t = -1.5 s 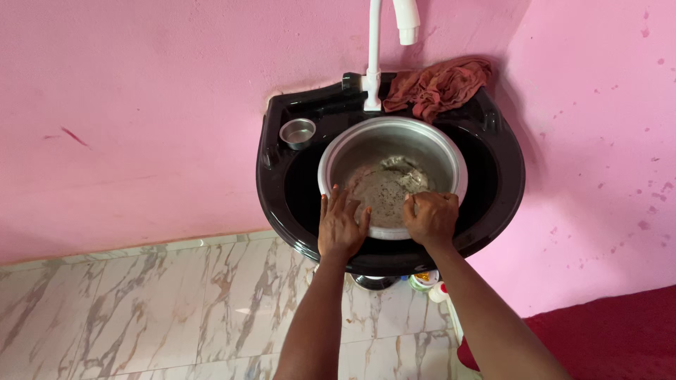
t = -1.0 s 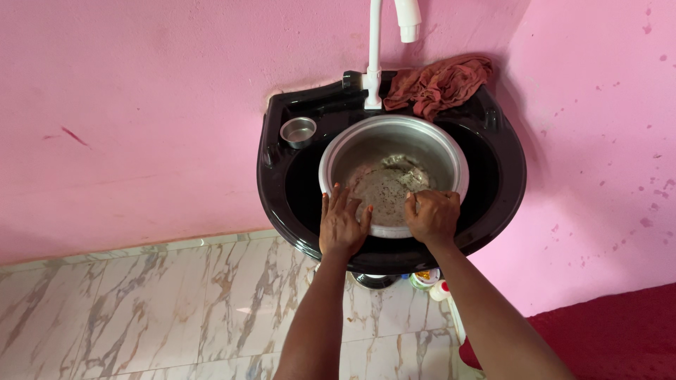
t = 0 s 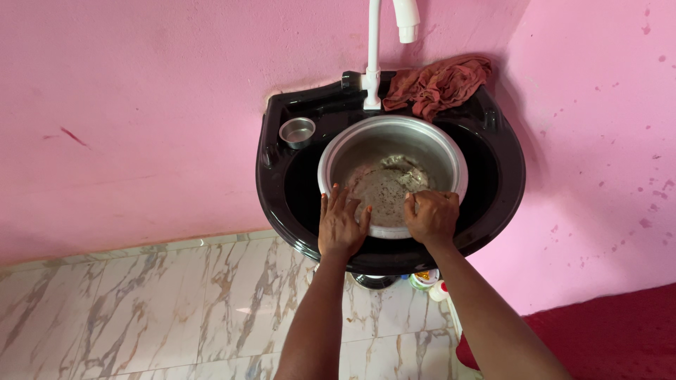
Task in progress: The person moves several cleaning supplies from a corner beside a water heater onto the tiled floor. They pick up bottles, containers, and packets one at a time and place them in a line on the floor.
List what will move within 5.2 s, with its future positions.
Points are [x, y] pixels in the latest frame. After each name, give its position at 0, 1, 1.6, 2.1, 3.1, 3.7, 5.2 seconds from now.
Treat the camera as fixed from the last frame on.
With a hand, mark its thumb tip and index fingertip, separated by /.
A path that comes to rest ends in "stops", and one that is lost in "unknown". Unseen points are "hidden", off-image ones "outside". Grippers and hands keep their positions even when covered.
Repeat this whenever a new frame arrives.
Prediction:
red cloth rag: [439, 85] [439, 85] [439, 85] [439, 85] [439, 85] [439, 85] [410, 105]
left hand: [368, 208]/[358, 202] [367, 208]/[357, 202] [363, 206]/[352, 202] [358, 206]/[348, 199] [368, 165]/[369, 156] [375, 146]/[365, 116] [372, 134]/[379, 129]
right hand: [409, 195]/[416, 210] [406, 196]/[414, 209] [401, 193]/[409, 206] [395, 191]/[402, 200] [399, 119]/[403, 119] [396, 107]/[406, 89] [462, 47]/[467, 42]

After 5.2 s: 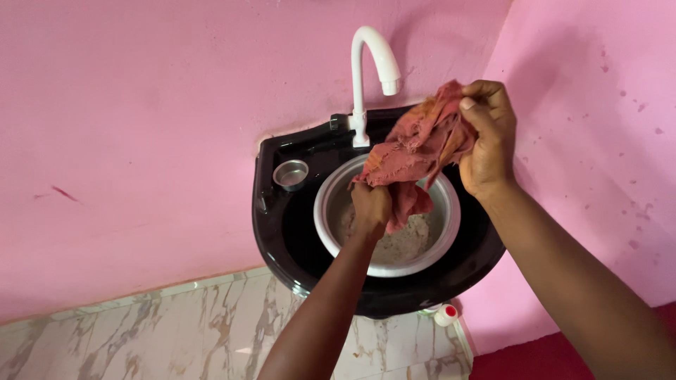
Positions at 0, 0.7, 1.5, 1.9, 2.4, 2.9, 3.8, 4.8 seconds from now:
red cloth rag: [417, 148] [423, 241] [526, 344] [465, 371] [421, 350] [421, 357] stops
left hand: [382, 175]/[388, 170] [410, 246]/[406, 210] [533, 379]/[521, 346] outside/[454, 354] [394, 363]/[388, 337] [390, 361]/[385, 342] [402, 357]/[397, 340] [417, 365]/[415, 342]
right hand: [466, 102]/[470, 98] [429, 251]/[419, 224] [550, 335]/[528, 332] [485, 361]/[474, 351] [433, 347]/[430, 336] [426, 349]/[426, 344] [422, 349]/[421, 342] [424, 312]/[433, 301]

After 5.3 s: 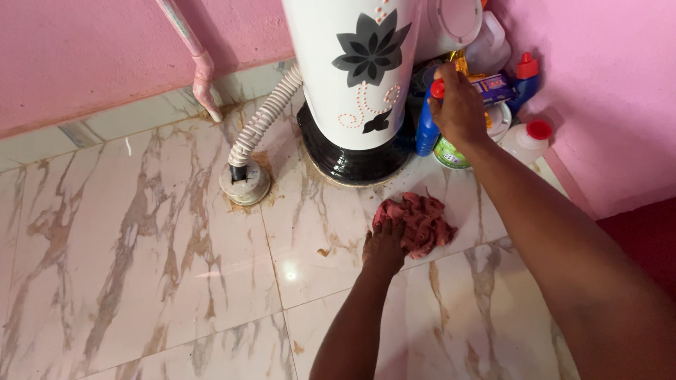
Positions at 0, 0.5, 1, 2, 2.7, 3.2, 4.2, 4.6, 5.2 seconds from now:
blue cleaner bottle with red nozzle: [429, 119] [432, 141] [374, 197] [381, 191] [381, 191] [376, 214] [220, 221] [153, 257] [132, 245]
white bottle with red cap: [525, 142] [525, 142] [525, 142] [533, 137] [502, 165] [453, 198] [220, 226] [181, 262] [160, 257]
left hand: [407, 249]/[400, 221] [404, 275]/[403, 239] [391, 225]/[348, 192] [391, 214]/[375, 177] [394, 208]/[378, 183] [383, 228]/[368, 211] [223, 241]/[198, 229] [163, 272]/[128, 265] [151, 264]/[101, 258]
right hand: [432, 100]/[440, 72] [436, 129]/[444, 102] [379, 196]/[374, 172] [500, 158]/[532, 124] [494, 165]/[515, 157] [447, 195]/[469, 174] [220, 223]/[216, 194] [182, 255]/[181, 231] [173, 268]/[155, 223]

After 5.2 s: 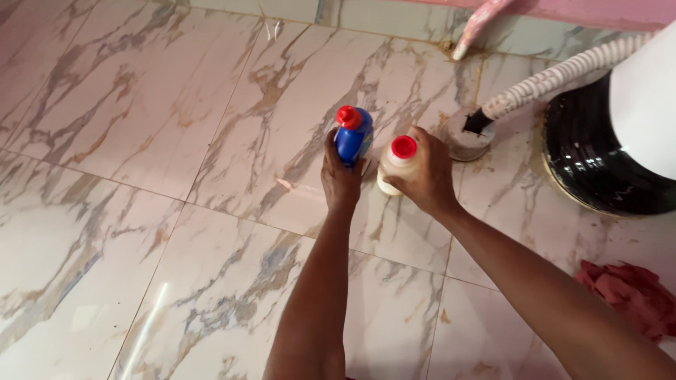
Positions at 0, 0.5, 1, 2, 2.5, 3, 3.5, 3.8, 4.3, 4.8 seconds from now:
blue cleaner bottle with red nozzle: [352, 134] [359, 130] [348, 85] [332, 34] [331, 24] outside outside outside stops
white bottle with red cap: [397, 166] [393, 139] [381, 92] [360, 22] [365, 17] [365, 17] [365, 17] [365, 17] [361, 5] outside
left hand: [362, 161]/[332, 132] [359, 167]/[344, 153] [358, 134]/[336, 116] [346, 82]/[322, 62] [347, 87]/[318, 63] [352, 90]/[320, 66] [351, 86]/[319, 64] [354, 92]/[323, 63] [351, 84]/[321, 61] [351, 84]/[321, 61]
right hand: [389, 179]/[415, 133] [388, 169]/[408, 141] [373, 131]/[396, 104] [354, 64]/[376, 37] [334, 71]/[346, 58] [311, 40]/[330, 32] [305, 24]/[326, 18] [311, 46]/[321, 42] [352, 42]/[384, 18] [343, 16]/outside

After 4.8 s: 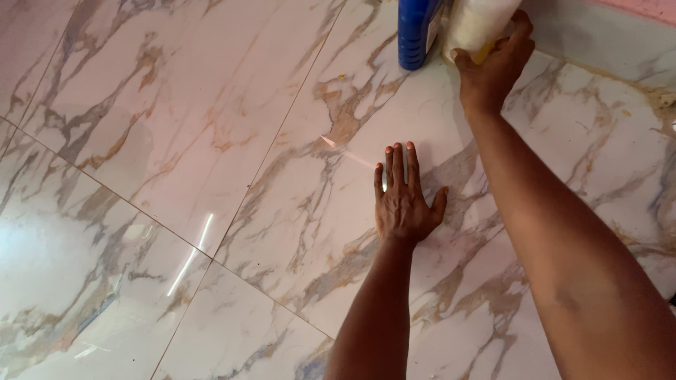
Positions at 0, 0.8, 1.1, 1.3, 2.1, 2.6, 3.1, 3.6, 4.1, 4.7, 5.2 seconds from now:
white bottle with red cap: [481, 26] [461, 32] stops
left hand: [444, 188]/[406, 143] [442, 186]/[407, 142] [441, 189]/[408, 146] [439, 190]/[407, 146] [438, 198]/[418, 158] [413, 249]/[413, 220] [402, 307]/[395, 282] outside outside outside outside
right hand: [455, 57]/[513, 13] [491, 115]/[512, 89] [459, 102]/[490, 68] [509, 160]/[564, 134] [461, 237]/[478, 204] [452, 258]/[459, 231] [463, 352]/[462, 336] outside outside outside outside

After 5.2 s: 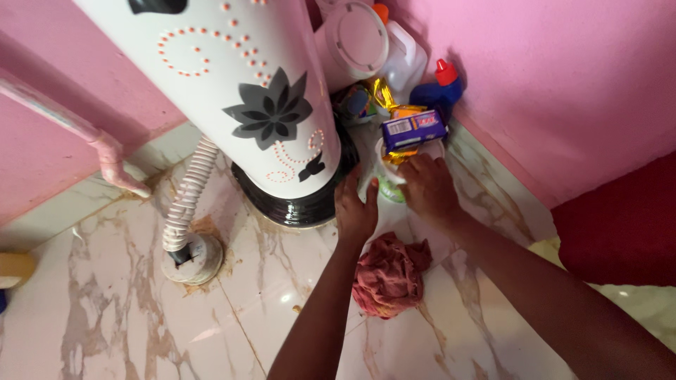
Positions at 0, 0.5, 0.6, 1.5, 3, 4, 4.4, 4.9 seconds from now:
white tub with green label: [407, 169] [400, 190] [400, 192] [391, 225] stops
purple soap box: [413, 129] [404, 151] [403, 153] [400, 159] [306, 237] [301, 263] hidden hidden
gold and orange foil packet: [402, 151] [402, 151] [402, 151] [402, 151] [402, 151] [361, 197] [291, 294] [305, 287]
left hand: [375, 181]/[359, 166] [372, 176]/[363, 171] [372, 178]/[365, 174] [376, 237]/[357, 209] [286, 218]/[315, 203] [276, 241]/[299, 227] [278, 246]/[317, 225] [311, 240]/[318, 231]
right hand: [401, 189]/[400, 173] [418, 150]/[434, 119] [409, 144]/[429, 112] [406, 157]/[421, 139] [320, 245]/[322, 211] [380, 205]/[382, 161] [300, 266]/[331, 246] [363, 232]/[372, 155]

